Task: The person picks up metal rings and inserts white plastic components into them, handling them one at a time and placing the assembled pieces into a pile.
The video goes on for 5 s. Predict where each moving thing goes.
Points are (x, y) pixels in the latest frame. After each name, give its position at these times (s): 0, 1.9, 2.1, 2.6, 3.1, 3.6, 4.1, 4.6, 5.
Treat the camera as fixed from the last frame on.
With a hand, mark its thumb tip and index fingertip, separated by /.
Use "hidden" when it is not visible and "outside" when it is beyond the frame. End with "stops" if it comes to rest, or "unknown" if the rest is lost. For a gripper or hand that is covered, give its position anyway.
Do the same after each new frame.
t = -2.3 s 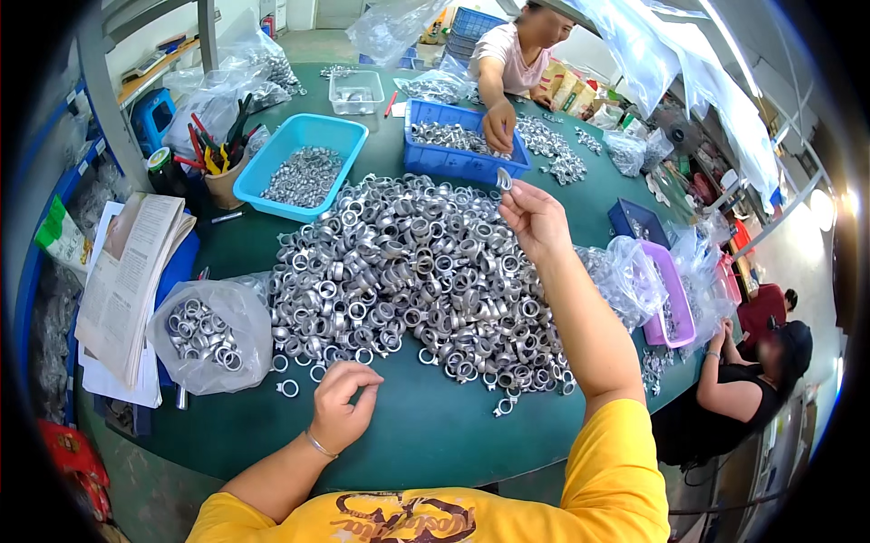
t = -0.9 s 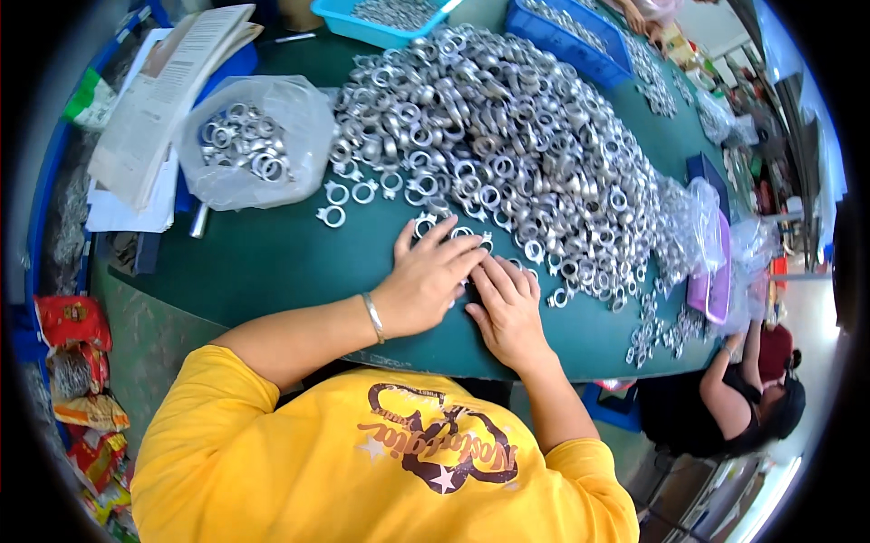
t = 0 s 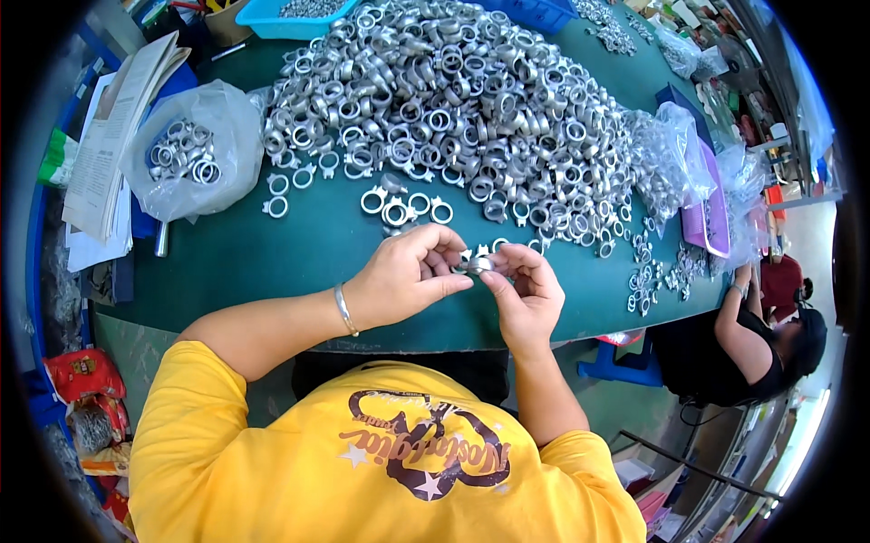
silver metal ring: (476, 266) (474, 312) (493, 314) (436, 295) (431, 287) (433, 307) (435, 309) (422, 282) (414, 285)
silver metal ring: hidden (483, 259) (483, 259) (482, 259) (470, 291) (473, 306) (453, 313) hidden hidden
silver metal ring: (500, 246) (500, 246) (500, 246) (500, 246) (500, 246) (500, 246) (500, 246) (478, 270) (464, 288)
left hand: (458, 282)/(461, 258) (455, 323)/(461, 313) (458, 314)/(459, 308) (458, 301)/(460, 315) (462, 304)/(461, 298) (458, 318)/(459, 309) (453, 286)/(465, 299) (453, 296)/(455, 292) (449, 305)/(449, 296)
right hand: (482, 271)/(499, 245) (480, 312)/(482, 298) (500, 310)/(505, 298) (485, 280)/(488, 272) (469, 308)/(477, 302) (488, 301)/(482, 280) (468, 325)/(477, 315) (476, 286)/(483, 278) (476, 294)/(475, 288)

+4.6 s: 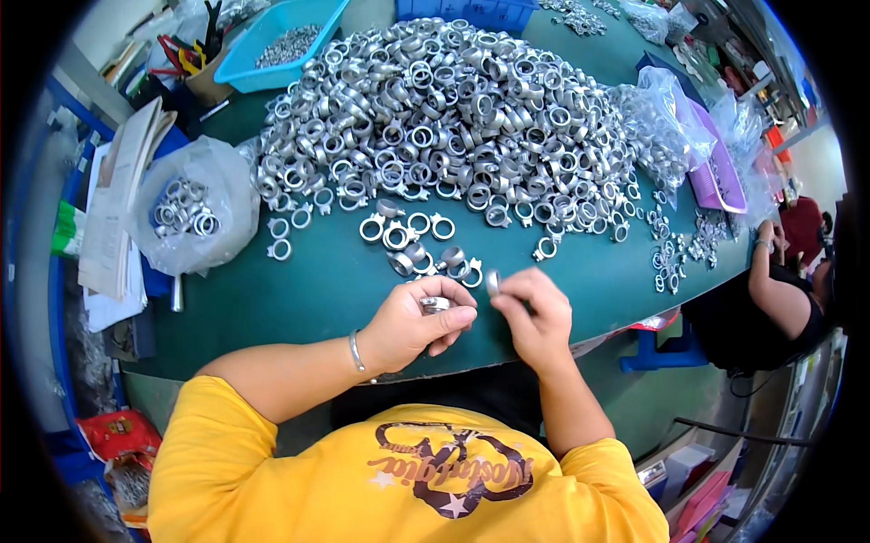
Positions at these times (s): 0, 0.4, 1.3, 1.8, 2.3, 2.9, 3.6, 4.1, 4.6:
silver metal ring: (492, 282) (480, 303) (484, 307) hidden hidden hidden hidden hidden hidden
silver metal ring: (545, 248) (545, 248) (545, 248) (547, 247) (519, 274) (469, 301) (476, 293) stops
left hand: (469, 313)/(471, 309) (467, 323)/(466, 314) (469, 323)/(471, 312) (418, 262)/(435, 279) (192, 181)/(183, 174) (457, 296)/(464, 288) (460, 305)/(463, 288) (464, 304)/(471, 283) (462, 300)/(472, 282)
right hand: (493, 299)/(499, 290) (494, 308)/(491, 301) (479, 319)/(488, 290) (534, 273)/(539, 262) (521, 289)/(529, 282) (476, 314)/(485, 284) (479, 311)/(489, 297) (482, 312)/(489, 270) (493, 302)/(489, 273)

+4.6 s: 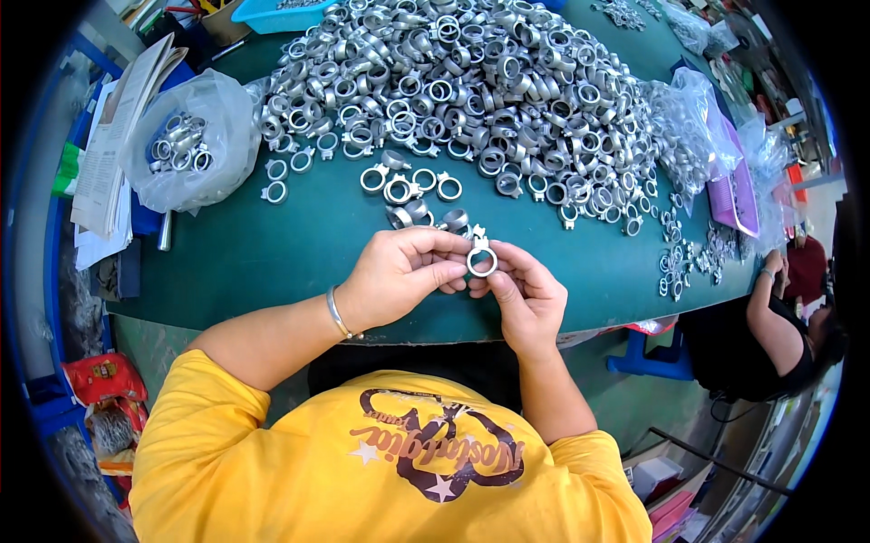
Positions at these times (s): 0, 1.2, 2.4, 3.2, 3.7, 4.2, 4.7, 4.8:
silver metal ring: (481, 259) (481, 252) (481, 280) (440, 293) (442, 288) (428, 290) (412, 299) (402, 270)
silver metal ring: (473, 241) (473, 241) (473, 241) (469, 242) (492, 262) (479, 277) hidden hidden
left hand: (458, 266)/(471, 248) (461, 260)/(473, 246) (451, 286)/(455, 276) (437, 281)/(431, 261) (446, 292)/(452, 264) (473, 300)/(471, 287) (438, 268)/(444, 274) (438, 270)/(441, 272)
right hand: (491, 273)/(491, 242) (486, 270)/(490, 240) (476, 290)/(466, 251) (484, 236)/(495, 236) (499, 255)/(499, 241) (492, 260)/(487, 250) (471, 237)/(466, 223) (471, 234)/(468, 223)

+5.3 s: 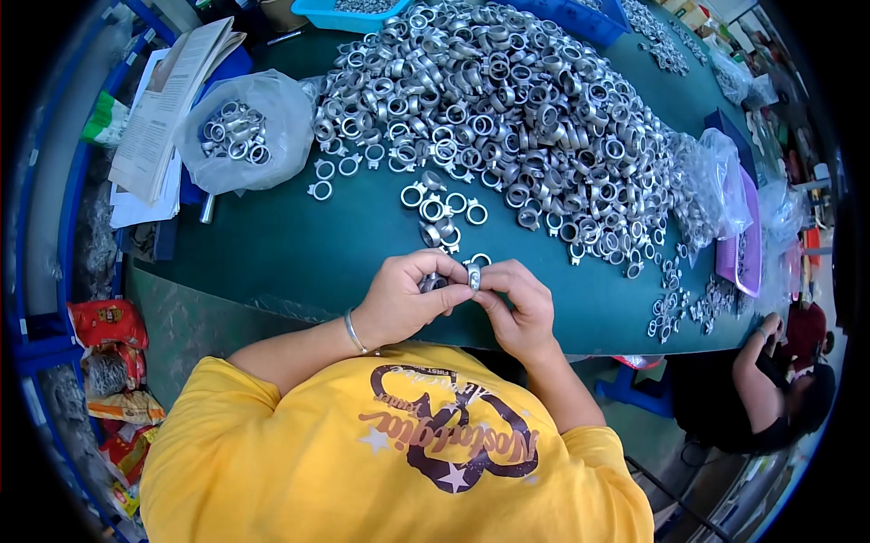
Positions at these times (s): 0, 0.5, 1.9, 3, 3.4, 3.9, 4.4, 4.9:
silver metal ring: (473, 276) (491, 278) (439, 287) hidden hidden hidden hidden hidden
silver metal ring: (480, 262) (480, 262) (442, 306) hidden hidden hidden hidden hidden
silver metal ring: (476, 213) (476, 213) (476, 213) (473, 263) (473, 274) (467, 282) (742, 208) hidden
left hand: (466, 290)/(463, 283) (457, 276)/(464, 272) (438, 266)/(454, 266) (464, 283)/(464, 269) (462, 290)/(461, 280) (458, 297)/(458, 290) (436, 275)/(435, 263) (421, 239)/(426, 197)
right hand: (476, 289)/(482, 277) (488, 296)/(500, 278) (467, 284)/(460, 275) (479, 272)/(481, 263) (481, 266)/(470, 253) (471, 267)/(461, 268) (726, 202)/(744, 204) (506, 196)/(506, 188)

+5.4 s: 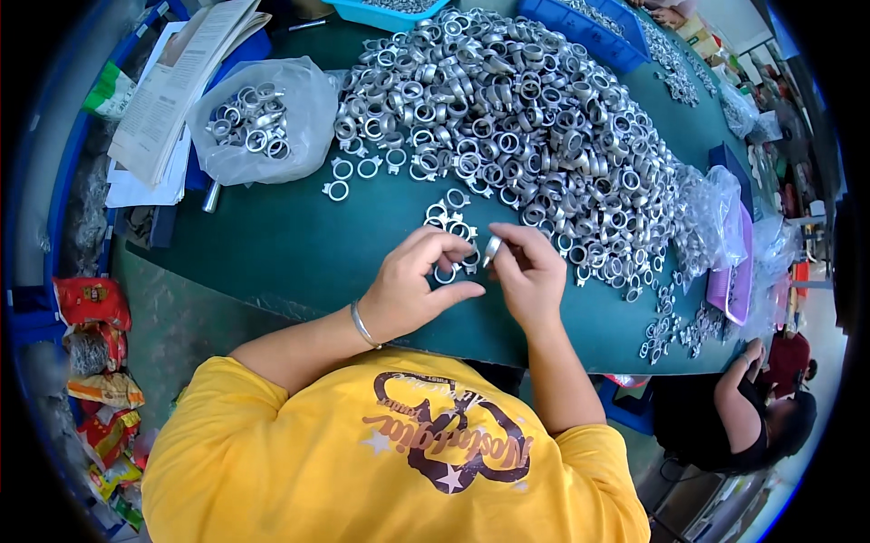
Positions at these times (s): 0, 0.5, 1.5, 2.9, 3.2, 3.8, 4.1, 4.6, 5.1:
silver metal ring: (492, 251) (484, 281) (448, 268) hidden hidden hidden hidden hidden hidden
silver metal ring: hidden (468, 254) (465, 256) (482, 295) (441, 297) (431, 283) (430, 284) (428, 278) (426, 291)
silver metal ring: hidden hidden hidden (467, 263) (467, 263) (476, 278) (473, 284) (493, 283) (428, 302)
left hand: (470, 286)/(465, 254) (470, 290)/(471, 277) (446, 271)/(450, 281) (466, 298)/(466, 286) (450, 269)/(461, 277) (464, 283)/(465, 282) (466, 286)/(467, 286) (458, 280)/(458, 274) (446, 273)/(447, 280)
right hand: (496, 244)/(494, 232) (483, 296)/(494, 287) (477, 266)/(478, 256) (490, 290)/(485, 278) (478, 296)/(484, 284) (470, 294)/(476, 286) (467, 300)/(476, 288) (490, 300)/(517, 276) (480, 265)/(486, 256)

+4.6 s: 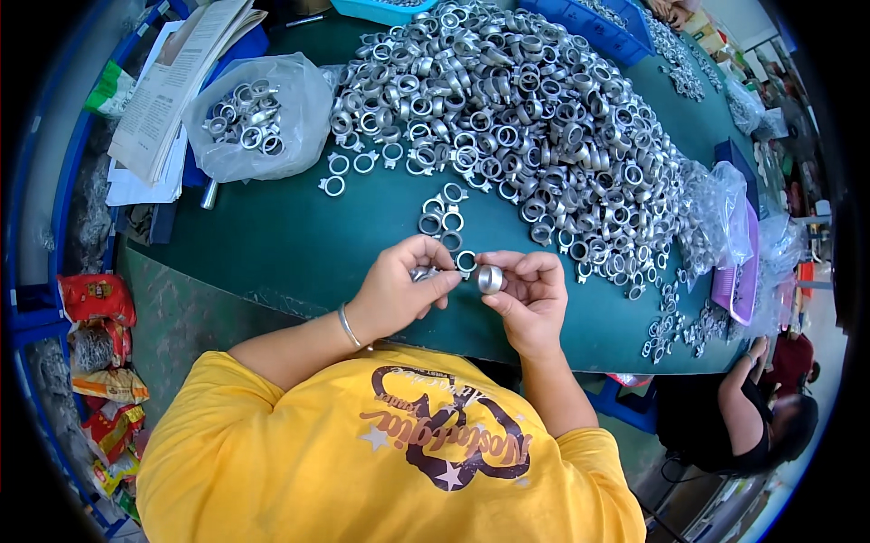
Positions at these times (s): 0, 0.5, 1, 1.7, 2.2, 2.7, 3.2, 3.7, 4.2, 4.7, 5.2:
silver metal ring: (424, 274) (422, 288) (430, 282) (429, 285) (232, 97) hidden hidden hidden hidden hidden hidden
silver metal ring: (489, 280) (424, 299) (434, 304) hidden hidden hidden hidden hidden hidden hidden hidden
silver metal ring: (466, 261) (466, 261) (468, 279) (471, 278) (248, 83) hidden hidden hidden hidden hidden hidden
silver metal ring: (450, 242) (450, 242) (450, 242) (450, 242) (450, 242) (451, 249) (466, 266) (476, 268) (442, 268) (411, 268) (416, 260)
silver metal ring: (430, 224) (430, 224) (430, 224) (430, 224) (430, 224) (430, 224) (430, 224) (430, 224) (432, 223) (452, 257) (455, 257)
left hand: (454, 277)/(455, 270) (443, 269)/(443, 276) (460, 287)/(463, 283) (459, 291)/(461, 282) (253, 90)/(239, 81) (348, 165)/(339, 163) (456, 279)/(457, 269) (451, 281)/(453, 267) (420, 247)/(428, 248) (441, 276)/(441, 266) (432, 257)/(443, 249)
right hand: (487, 297)/(514, 272) (478, 261)/(484, 251) (476, 272)/(471, 265) (466, 296)/(489, 253) (481, 263)/(483, 253) (458, 247)/(462, 241) (476, 274)/(481, 266) (489, 278)/(492, 254) (448, 220)/(455, 211) (467, 246)/(457, 231) (456, 279)/(458, 262)

